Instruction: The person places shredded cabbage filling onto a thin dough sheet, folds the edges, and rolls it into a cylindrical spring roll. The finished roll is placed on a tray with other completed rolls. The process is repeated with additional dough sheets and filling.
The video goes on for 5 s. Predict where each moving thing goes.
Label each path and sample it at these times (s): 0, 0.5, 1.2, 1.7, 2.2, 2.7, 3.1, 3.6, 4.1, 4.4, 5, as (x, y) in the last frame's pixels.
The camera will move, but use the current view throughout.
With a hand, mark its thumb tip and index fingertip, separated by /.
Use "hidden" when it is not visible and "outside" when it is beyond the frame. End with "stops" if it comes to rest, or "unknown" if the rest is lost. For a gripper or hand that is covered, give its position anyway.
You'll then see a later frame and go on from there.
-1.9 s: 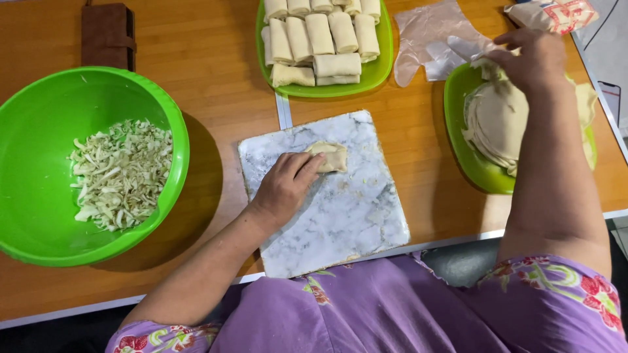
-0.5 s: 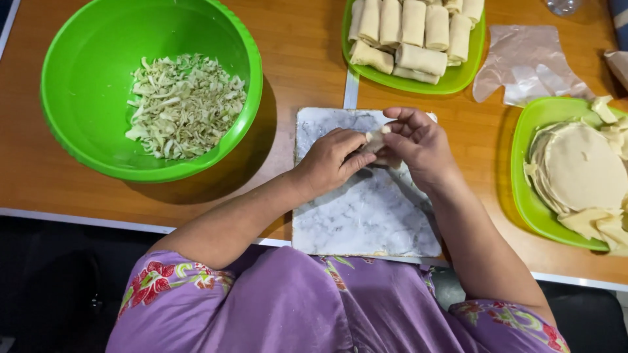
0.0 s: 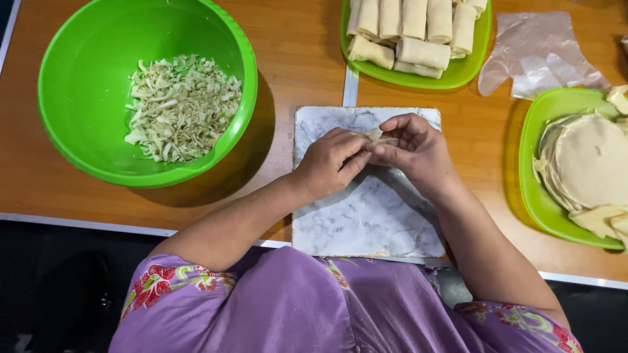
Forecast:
torn dough scrap: (375, 139) (382, 146) (360, 142) (344, 125) (350, 149) (356, 175) stops
small dough patch: hidden hidden (405, 138) (401, 143) (398, 141) (377, 147) (372, 150) (376, 145) (376, 152) (377, 147) (375, 146)
left hand: (370, 157)/(366, 149) (368, 162)/(365, 150) (362, 146)/(359, 138) (357, 136)/(349, 122) (359, 183)/(357, 154) (364, 152)/(366, 143) (366, 153)/(366, 149) (366, 147)/(365, 137) (370, 152)/(377, 137) (367, 153)/(371, 141) (366, 149)/(365, 139)
right hand: (383, 147)/(384, 129) (396, 145)/(401, 130) (402, 136)/(410, 121) (396, 145)/(403, 132) (400, 141)/(408, 126) (384, 152)/(388, 135) (378, 155)/(381, 147) (387, 148)/(389, 138) (383, 157)/(388, 140) (387, 154)/(392, 136) (383, 152)/(388, 139)

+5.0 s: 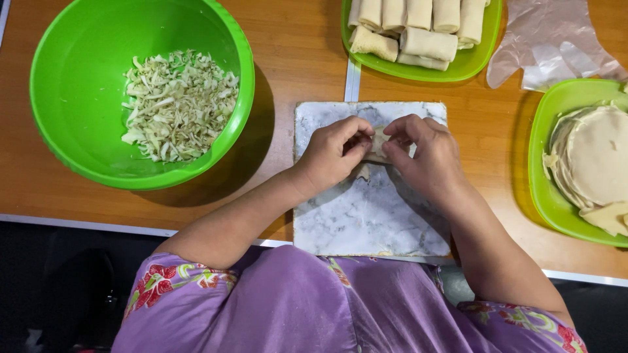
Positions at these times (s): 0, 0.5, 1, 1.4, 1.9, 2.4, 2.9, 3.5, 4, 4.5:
cabbage spring roll: (377, 148) (376, 149) (382, 149) (377, 151) (377, 148) (375, 149) (393, 144) (412, 163) (395, 173) (385, 169)
torn dough scrap: (360, 173) (360, 173) (360, 173) (360, 173) (360, 173) (360, 173) (504, 130) outside hidden hidden
left hand: (369, 144)/(368, 133) (369, 145)/(369, 134) (366, 148)/(369, 137) (365, 153)/(374, 138) (365, 150)/(372, 132) (364, 150)/(370, 132) (359, 149)/(374, 142) (369, 155)/(387, 151) (365, 148)/(374, 141) (357, 146)/(368, 140)
right hand: (387, 146)/(393, 133) (388, 148)/(390, 141) (398, 141)/(396, 130) (387, 151)/(389, 143) (380, 159)/(379, 150) (388, 157)/(388, 147) (364, 186)/(359, 175) outside outside (408, 143)/(408, 134)

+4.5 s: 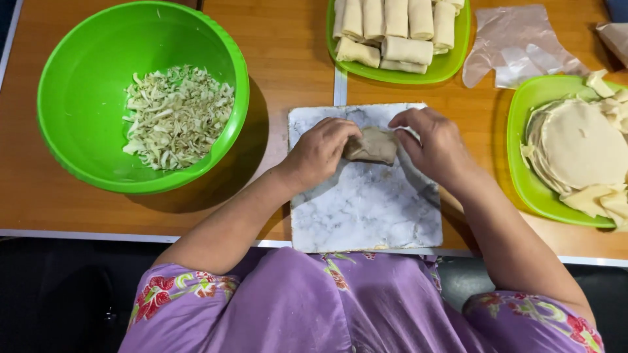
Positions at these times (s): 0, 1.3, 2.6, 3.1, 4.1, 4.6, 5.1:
cabbage spring roll: (370, 147) (363, 143) (365, 140) (369, 138) (376, 134) (370, 139) (373, 130)
left hand: (347, 143)/(356, 136) (344, 147)/(344, 128) (361, 163)/(362, 135) (367, 148)/(359, 136) (368, 122)/(363, 113) (360, 147)/(367, 125) (363, 146)/(369, 117)
right hand: (393, 138)/(393, 128) (371, 164)/(370, 150) (373, 154)/(369, 134) (376, 143)/(373, 123) (382, 131)/(378, 118) (377, 170)/(376, 127) (383, 157)/(376, 118)

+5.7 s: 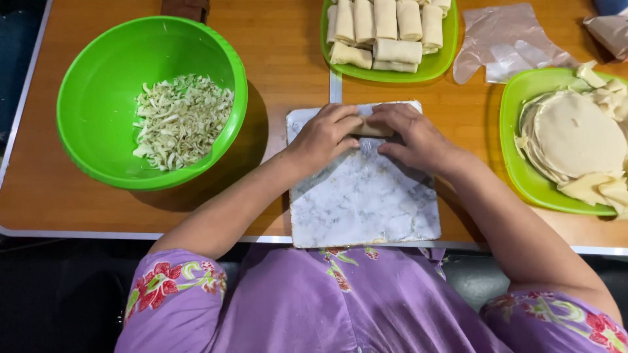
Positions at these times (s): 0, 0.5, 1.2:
cabbage spring roll: (371, 127) (360, 135) (347, 143)
left hand: (356, 147)/(360, 120) (349, 123)/(346, 114) (337, 151)/(345, 136)
right hand: (381, 153)/(368, 120) (377, 126)/(376, 120) (348, 172)/(346, 126)

